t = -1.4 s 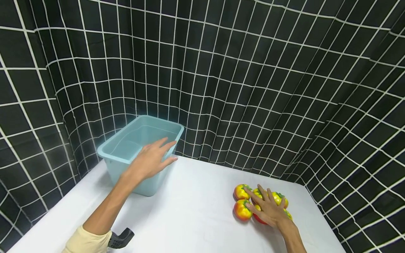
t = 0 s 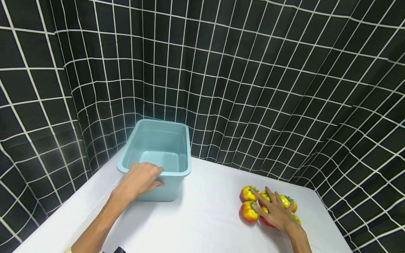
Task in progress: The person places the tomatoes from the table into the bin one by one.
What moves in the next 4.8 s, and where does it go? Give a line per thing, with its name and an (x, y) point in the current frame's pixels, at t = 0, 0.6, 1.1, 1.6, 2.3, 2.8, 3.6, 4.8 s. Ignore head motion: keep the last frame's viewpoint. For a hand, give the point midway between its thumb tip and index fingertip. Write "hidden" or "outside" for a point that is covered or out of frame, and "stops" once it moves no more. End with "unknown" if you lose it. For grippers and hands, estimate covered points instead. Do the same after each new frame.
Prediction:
light blue plastic bin: (156, 158) (178, 168) (190, 171) (199, 173) stops
left hand: (164, 183) (184, 198) (195, 203) (205, 203) (208, 199) (208, 199) (197, 173) (183, 169)
right hand: (257, 197) (257, 198) (257, 198) (258, 198) (257, 198) (257, 199) (264, 195) (290, 172)

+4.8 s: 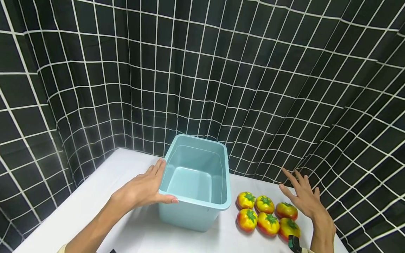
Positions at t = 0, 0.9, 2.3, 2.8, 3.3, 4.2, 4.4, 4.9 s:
red and yellow tomato: (289, 229) (289, 229) (291, 230) (298, 231) (300, 218) (289, 188) (285, 186) (278, 183)
right hand: (286, 176) (295, 188) (295, 230) (302, 233) (302, 220) (288, 185) (286, 182) (280, 179)

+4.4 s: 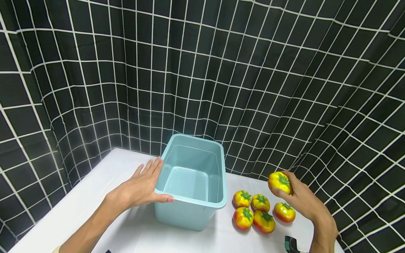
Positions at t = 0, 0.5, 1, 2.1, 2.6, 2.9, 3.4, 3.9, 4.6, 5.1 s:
red and yellow tomato: (280, 184) (273, 181) (264, 179) (213, 185) (200, 199) stops
right hand: (281, 180) (275, 177) (265, 176) (219, 179) (224, 179) (227, 179) (230, 179) (235, 177) (245, 175) (256, 175)

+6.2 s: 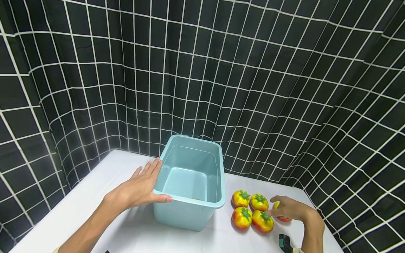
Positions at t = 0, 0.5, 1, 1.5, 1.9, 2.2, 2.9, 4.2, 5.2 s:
red and yellow tomato: (263, 222) (263, 222) (263, 222) (265, 224) (267, 223) (268, 222) (265, 201) (261, 194) (255, 187)
right hand: (271, 209) (271, 223) (269, 225) (270, 226) (272, 223) (272, 222) (265, 198) (267, 185) (261, 181)

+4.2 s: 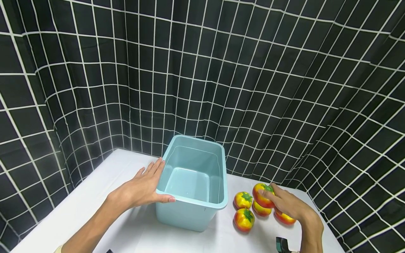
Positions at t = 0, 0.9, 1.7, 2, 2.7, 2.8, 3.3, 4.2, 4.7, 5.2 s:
red and yellow tomato: (264, 195) (259, 189) (242, 179) (225, 178) (203, 199) stops
right hand: (270, 187) (263, 183) (245, 176) (227, 175) (221, 176) (223, 175) (227, 178) (255, 205) (253, 221) (250, 223)

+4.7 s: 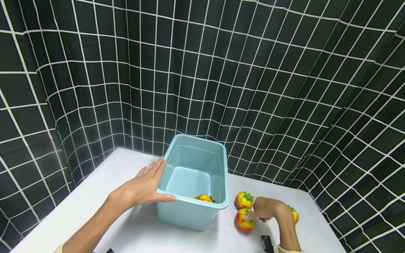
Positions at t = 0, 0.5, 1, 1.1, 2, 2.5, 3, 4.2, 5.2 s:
red and yellow tomato: (245, 220) (246, 222) (257, 215) (259, 214) (256, 196) (255, 189) (254, 187) (236, 178) (177, 193)
right hand: (255, 221) (251, 223) (259, 217) (261, 217) (256, 198) (254, 189) (253, 186) (237, 176) (230, 177)

